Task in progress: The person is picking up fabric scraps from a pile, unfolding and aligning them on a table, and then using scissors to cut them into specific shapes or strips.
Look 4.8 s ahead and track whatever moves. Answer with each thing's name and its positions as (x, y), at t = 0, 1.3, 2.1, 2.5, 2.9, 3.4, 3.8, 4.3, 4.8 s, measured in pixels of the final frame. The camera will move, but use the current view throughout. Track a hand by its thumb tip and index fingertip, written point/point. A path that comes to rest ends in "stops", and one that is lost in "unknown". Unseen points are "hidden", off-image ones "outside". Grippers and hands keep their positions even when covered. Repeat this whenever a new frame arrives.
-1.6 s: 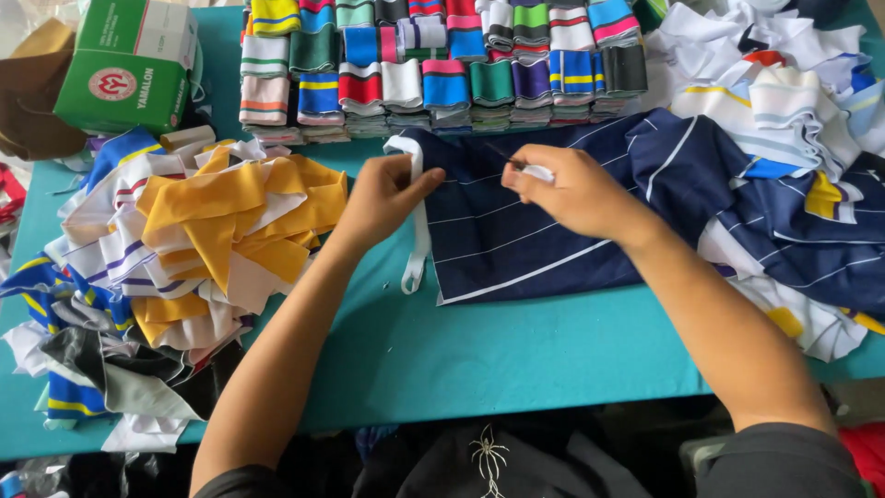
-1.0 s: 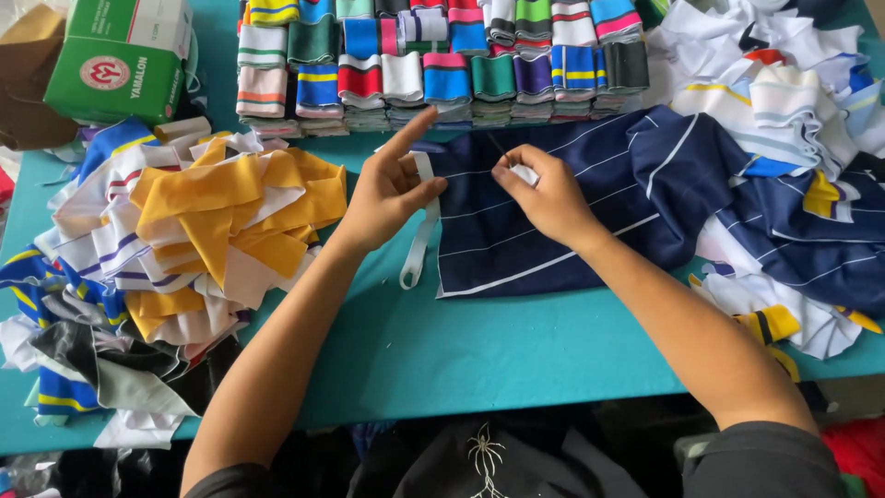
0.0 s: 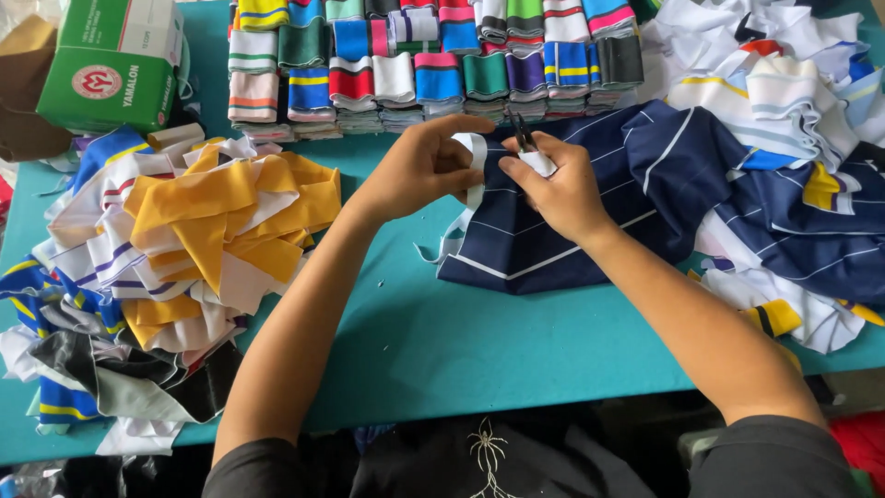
navy pinstriped fabric with white edging: (588, 201) (594, 188) (604, 190) (605, 189) (606, 188) (609, 189) (612, 188) (609, 190) (598, 192)
thread snips with white-wrapped handle: (532, 155) (502, 183) (516, 183) (517, 187) (524, 184) (528, 184) (531, 183) (529, 182) (556, 137)
left hand: (483, 179)/(495, 126) (484, 163)/(497, 88) (506, 168)/(509, 85) (504, 166)/(502, 73) (516, 172)/(516, 78) (523, 176)/(514, 77) (529, 186)/(526, 87) (521, 182)/(520, 81) (507, 171)/(510, 89)
right hand: (504, 161)/(506, 155) (509, 156)/(500, 203) (523, 153)/(513, 195) (522, 155)/(512, 194) (530, 149)/(513, 186) (532, 147)/(511, 178) (538, 143)/(519, 180) (534, 144)/(520, 181) (518, 140)/(522, 124)

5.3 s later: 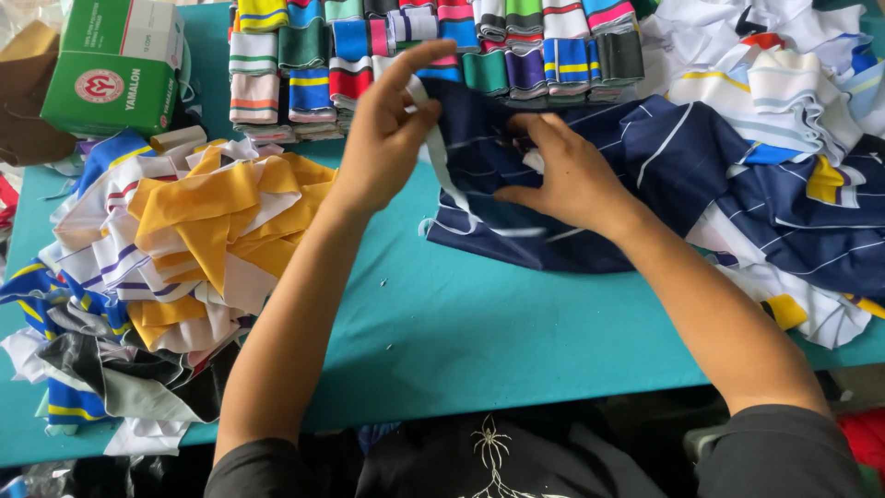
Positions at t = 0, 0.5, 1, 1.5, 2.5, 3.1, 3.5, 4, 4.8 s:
navy pinstriped fabric with white edging: (588, 187) (563, 147) (590, 156) (590, 148) (587, 151) (586, 152) (599, 153) stops
thread snips with white-wrapped handle: (528, 155) (615, 102) (541, 147) (511, 171) stops
left hand: (436, 104)/(454, 47) (425, 115)/(450, 76) (479, 157)/(473, 77) (478, 134)/(452, 33) (501, 155)/(490, 53) (511, 164)/(500, 62) (516, 181)/(511, 72) (512, 189)/(515, 77) (502, 185)/(505, 68)
right hand: (498, 198)/(510, 126) (603, 121)/(602, 102) (521, 155)/(505, 145) (514, 145)/(492, 190) (510, 153)/(512, 192) (514, 152)/(513, 191) (519, 148)/(525, 190) (518, 147)/(525, 185) (514, 148)/(507, 190)

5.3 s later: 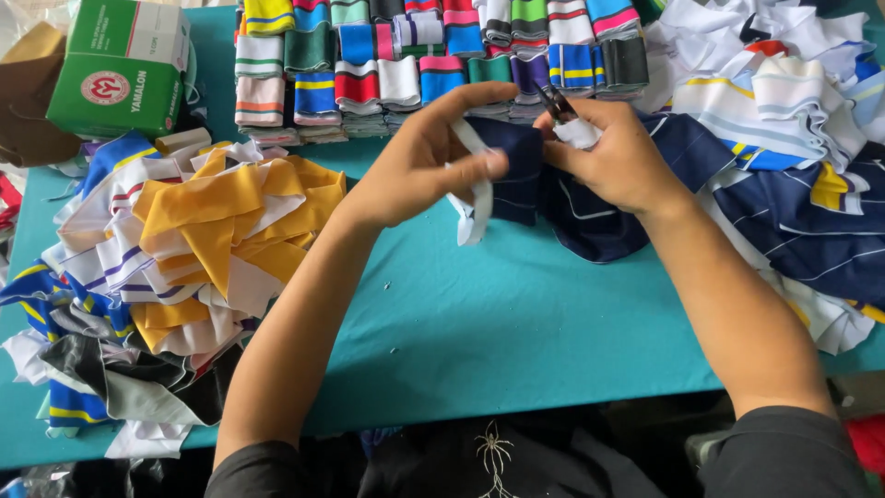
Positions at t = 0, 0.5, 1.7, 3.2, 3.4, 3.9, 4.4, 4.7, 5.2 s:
navy pinstriped fabric with white edging: (588, 187) (573, 180) (560, 193) (572, 169) stops
thread snips with white-wrapped handle: (570, 123) (583, 124) (570, 121) (496, 212) (498, 211) (501, 206) (499, 204) (503, 203) (505, 208)
left hand: (501, 169)/(513, 91) (470, 114)/(480, 105) (479, 158)/(509, 117) (465, 189)/(465, 127) (465, 189)/(464, 125) (474, 194)/(471, 122) (481, 183)/(474, 124) (481, 188)/(474, 128) (484, 197)/(479, 125)
right hand: (528, 144)/(537, 132) (554, 118)/(545, 107) (537, 144)/(536, 117) (495, 185)/(509, 239) (494, 186)/(512, 243) (494, 175)/(507, 234) (502, 173)/(491, 223) (504, 178)/(491, 213) (503, 189)/(495, 217)

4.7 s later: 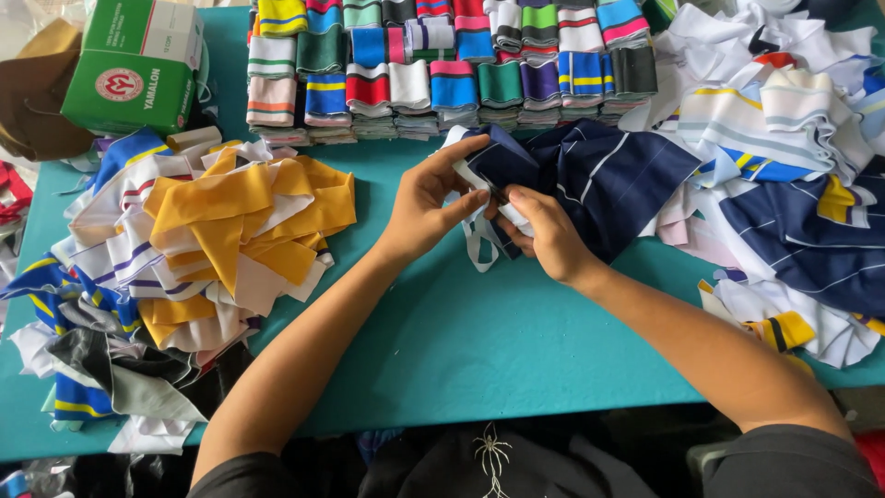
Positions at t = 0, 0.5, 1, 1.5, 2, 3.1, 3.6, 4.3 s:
left hand: (488, 196)/(482, 137) (491, 205)/(487, 134) (495, 210)/(492, 136) (499, 215)/(496, 134) (500, 223)/(500, 138) (499, 236)/(501, 145) (491, 193)/(483, 130) (494, 211)/(491, 137)
right hand: (511, 187)/(497, 221) (509, 197)/(500, 225) (509, 194)/(504, 227) (507, 194)/(503, 225) (511, 194)/(509, 226) (512, 186)/(515, 226) (510, 194)/(507, 224) (501, 194)/(510, 232)

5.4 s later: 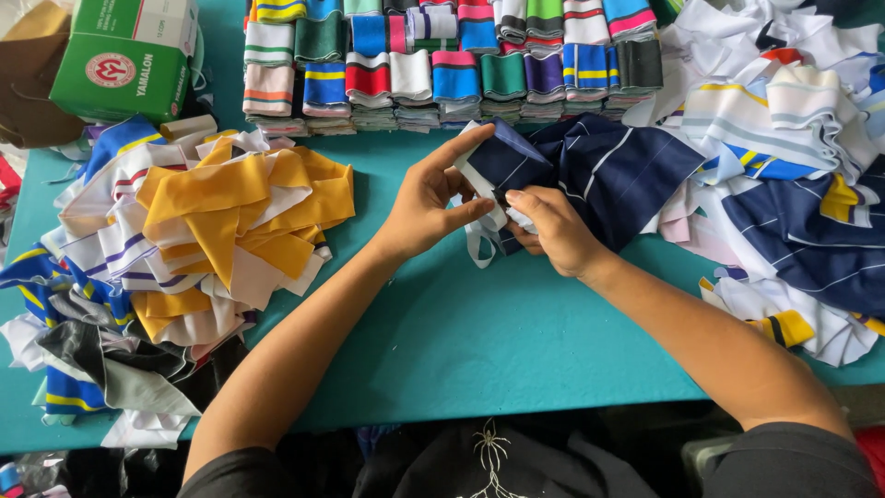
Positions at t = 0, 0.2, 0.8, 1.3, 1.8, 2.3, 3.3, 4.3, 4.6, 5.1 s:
navy pinstriped fabric with white edging: (585, 172) (585, 171) (586, 172) (585, 171) (587, 171) (586, 170) (579, 165) (565, 182) (579, 202) (573, 188)
thread snips with white-wrapped handle: (516, 214) (515, 214) (516, 215) (517, 211) (514, 213) (513, 213) (548, 185) (539, 211) (558, 226) (555, 247)
left hand: (492, 205)/(488, 122) (494, 208)/(489, 122) (495, 212)/(490, 125) (496, 213)/(493, 127) (495, 222)/(500, 140) (495, 225)/(498, 144) (485, 208)/(477, 114) (492, 202)/(476, 213) (499, 236)/(465, 218) (439, 237)/(425, 258)
right hand: (508, 192)/(512, 228) (509, 195)/(509, 224) (506, 190)/(512, 231) (510, 190)/(510, 224) (504, 188)/(510, 229) (501, 187)/(506, 227) (514, 198)/(545, 173) (530, 204)/(531, 200) (538, 218)/(542, 214) (541, 231)/(533, 235)

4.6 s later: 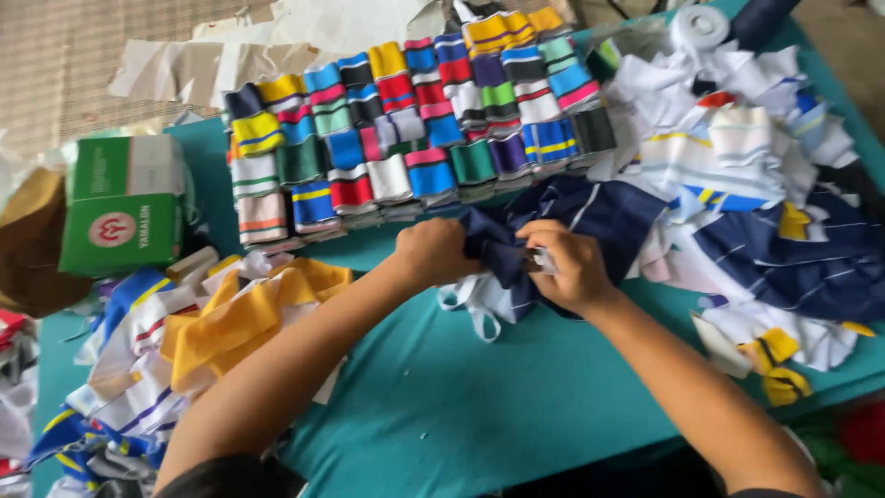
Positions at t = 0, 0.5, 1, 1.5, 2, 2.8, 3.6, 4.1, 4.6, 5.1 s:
navy pinstriped fabric with white edging: (560, 232) (552, 225) (557, 202) (497, 152) (495, 124) (475, 224) (496, 220) (450, 224) (472, 209) (470, 208)
thread snips with white-wrapped handle: (541, 259) (539, 279) (531, 259) (644, 91) (678, 130) (709, 165) (659, 158) (536, 227) (604, 147) (540, 201)
pale pink fabric strip: (653, 253) (653, 253) (653, 253) (653, 253) (653, 253) (669, 202) (628, 227) stops
left hand: (486, 266)/(454, 249) (428, 279)/(416, 299) (510, 212)/(515, 231) (325, 106)/(295, 90) (334, 197)/(335, 172) (410, 208)/(440, 191) (365, 237)/(357, 246) (446, 258)/(407, 260) (460, 190)/(464, 205) (419, 176)/(433, 215)
right hand: (521, 252)/(525, 247) (525, 264)/(518, 268) (475, 281)/(491, 236) (623, 107)/(612, 96) (818, 73)/(773, 79) (693, 199)/(710, 162) (649, 170)/(661, 164) (525, 242)/(529, 220) (577, 169)/(580, 153) (518, 217)/(515, 196)

